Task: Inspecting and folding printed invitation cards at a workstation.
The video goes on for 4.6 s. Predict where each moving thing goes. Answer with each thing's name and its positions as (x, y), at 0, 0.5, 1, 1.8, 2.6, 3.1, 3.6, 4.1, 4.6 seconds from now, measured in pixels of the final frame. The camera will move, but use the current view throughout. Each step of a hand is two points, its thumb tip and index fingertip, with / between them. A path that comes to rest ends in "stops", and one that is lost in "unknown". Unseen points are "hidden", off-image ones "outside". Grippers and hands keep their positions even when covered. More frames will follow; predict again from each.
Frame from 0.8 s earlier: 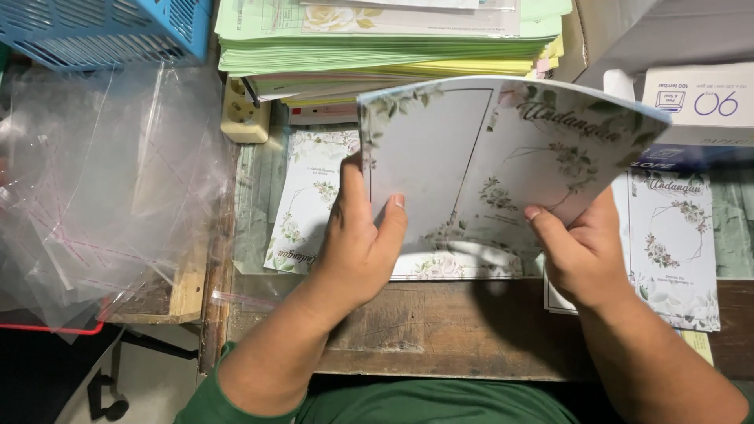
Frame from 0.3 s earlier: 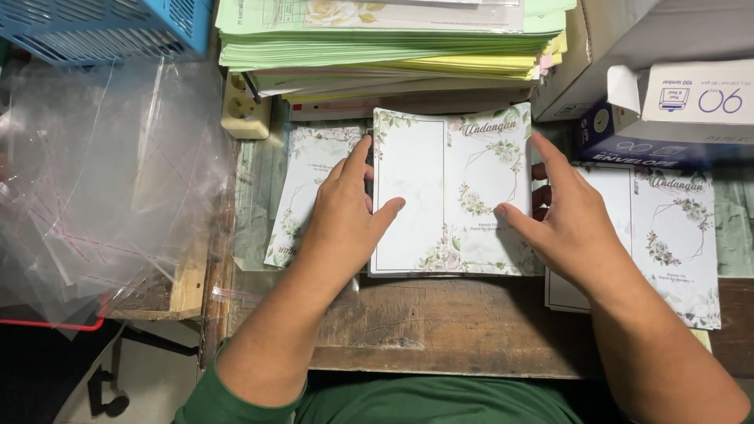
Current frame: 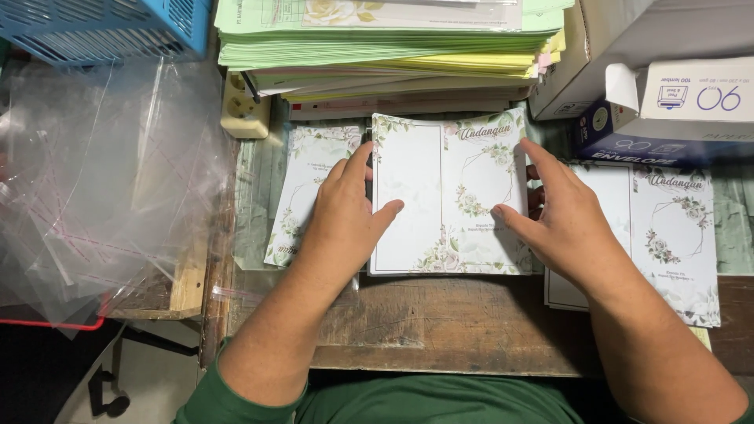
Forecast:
stack of floral invitation cards: (448, 193) (441, 198) (437, 199) (436, 201) (436, 200) (438, 195) (465, 275) (511, 311) (518, 307)
left hand: (398, 204)/(371, 145) (430, 233)/(404, 185) (438, 293)/(452, 252) (438, 283)/(439, 232) (438, 279)/(439, 233) (438, 287)/(436, 239) (418, 280)/(399, 236) (402, 324)/(392, 308) (417, 339)/(408, 316)
right hand: (498, 211)/(522, 143) (500, 202)/(529, 136) (437, 156)/(430, 125) (432, 161)/(423, 118) (435, 161)/(426, 123) (442, 152)/(434, 118) (511, 265)/(503, 248) (540, 324)/(551, 307) (530, 325)/(533, 304)

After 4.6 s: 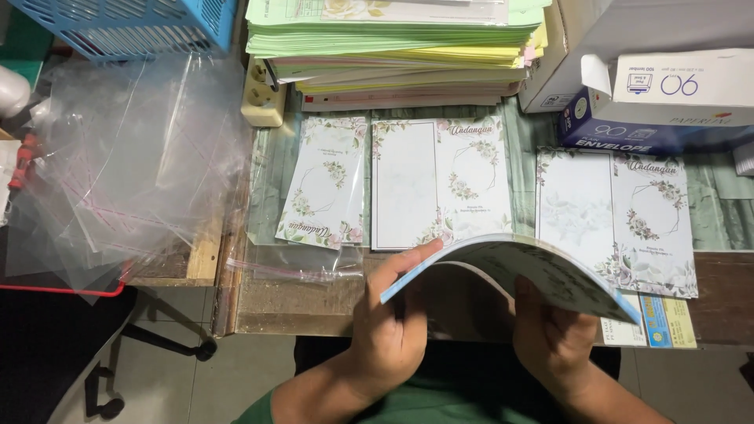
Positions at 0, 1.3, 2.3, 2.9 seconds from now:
stack of floral invitation cards: (509, 259) (502, 272) (514, 292) (507, 263)
left hand: (419, 284)/(412, 257) (415, 301)/(406, 275) (426, 301)/(416, 271) (413, 287)/(416, 258)
right hand: (521, 286)/(524, 266) (544, 313)/(505, 268) (508, 316)/(537, 296) (505, 308)/(539, 286)

